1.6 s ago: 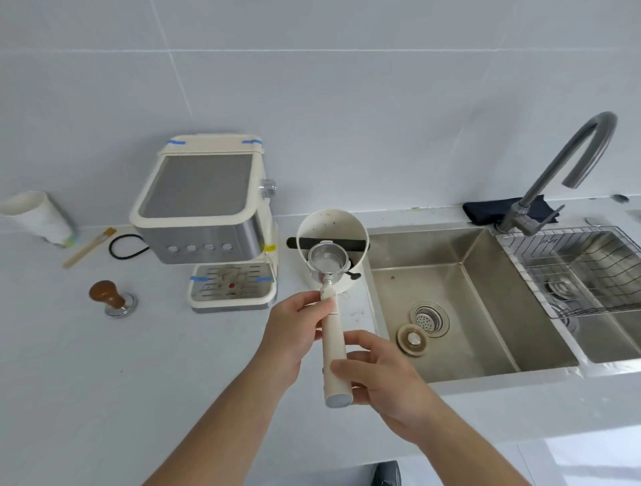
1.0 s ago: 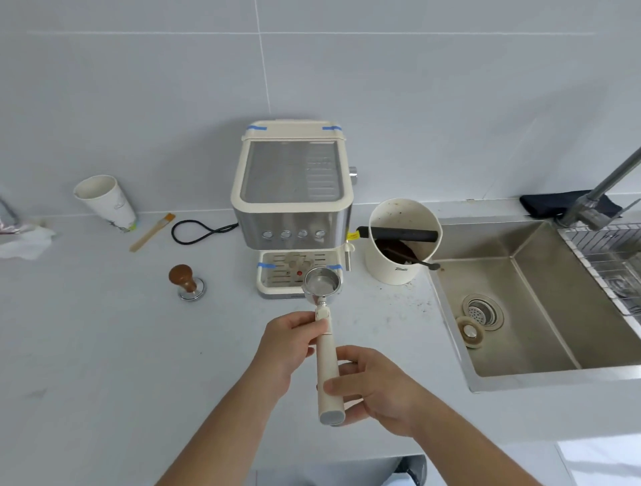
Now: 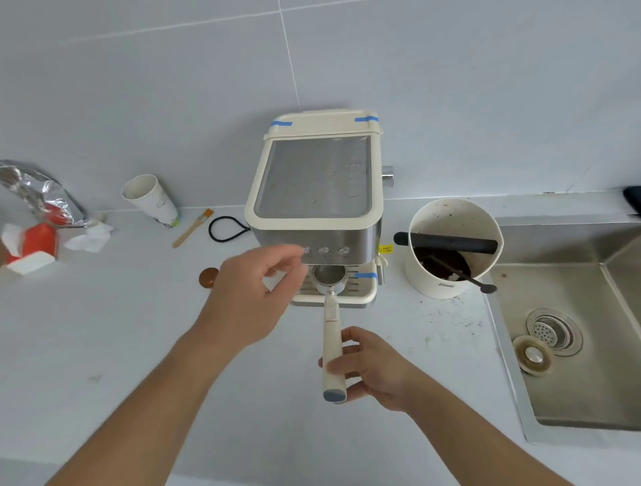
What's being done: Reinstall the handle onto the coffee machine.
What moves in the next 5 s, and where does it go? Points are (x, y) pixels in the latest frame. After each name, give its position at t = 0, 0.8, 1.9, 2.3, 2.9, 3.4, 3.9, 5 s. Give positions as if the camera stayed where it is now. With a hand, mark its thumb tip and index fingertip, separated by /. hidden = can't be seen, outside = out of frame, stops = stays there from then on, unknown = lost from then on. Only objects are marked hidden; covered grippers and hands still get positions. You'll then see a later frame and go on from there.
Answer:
cream-handled portafilter: (332, 329) (315, 296) (287, 279) (273, 268) (266, 263) (270, 262) (265, 248) (275, 276)
left hand: (302, 266)/(313, 255) (330, 210)/(348, 174) stops
right hand: (327, 373)/(327, 348) (300, 327)/(302, 304) (258, 297)/(278, 279) (242, 273)/(268, 264) (238, 262)/(265, 256) (240, 264)/(267, 259) (238, 245)/(262, 246) (244, 290)/(264, 272)

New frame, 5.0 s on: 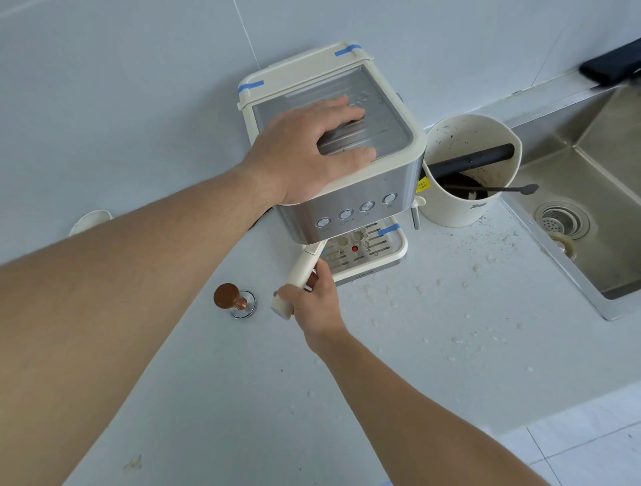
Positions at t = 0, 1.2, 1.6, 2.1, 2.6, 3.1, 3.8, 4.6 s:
cream-handled portafilter: (306, 263) (282, 238) (287, 249) (284, 247) (278, 237) (277, 238) (282, 241) (276, 234)
right hand: (279, 292)/(291, 263) (259, 238)/(286, 224) (253, 259)/(280, 240) (251, 260)/(275, 243) (252, 242)/(271, 231) (250, 242)/(274, 231) (254, 246)/(280, 231) (249, 235)/(275, 221)

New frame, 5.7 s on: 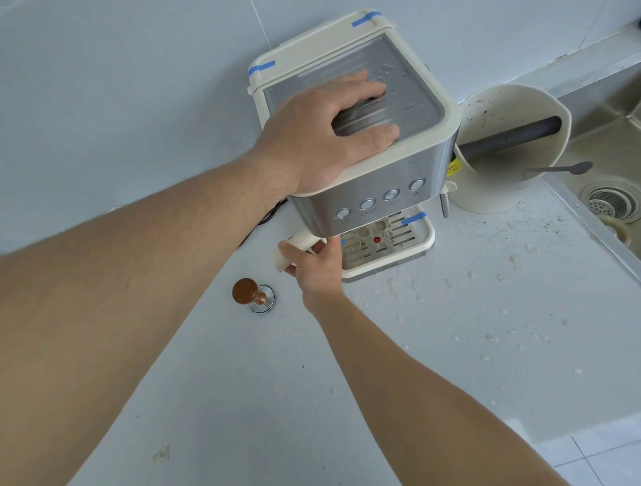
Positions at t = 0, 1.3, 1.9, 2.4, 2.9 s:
cream-handled portafilter: (304, 240) (356, 250) (372, 251) (382, 246) (381, 248)
left hand: (395, 129)/(387, 86) (394, 127)/(387, 83) (391, 130)/(382, 85) (389, 132)/(381, 86) (380, 126)/(376, 88)
right hand: (277, 247)/(303, 225) (333, 277)/(337, 257) (357, 288)/(351, 263) (371, 290)/(365, 266) (382, 271)/(371, 264)

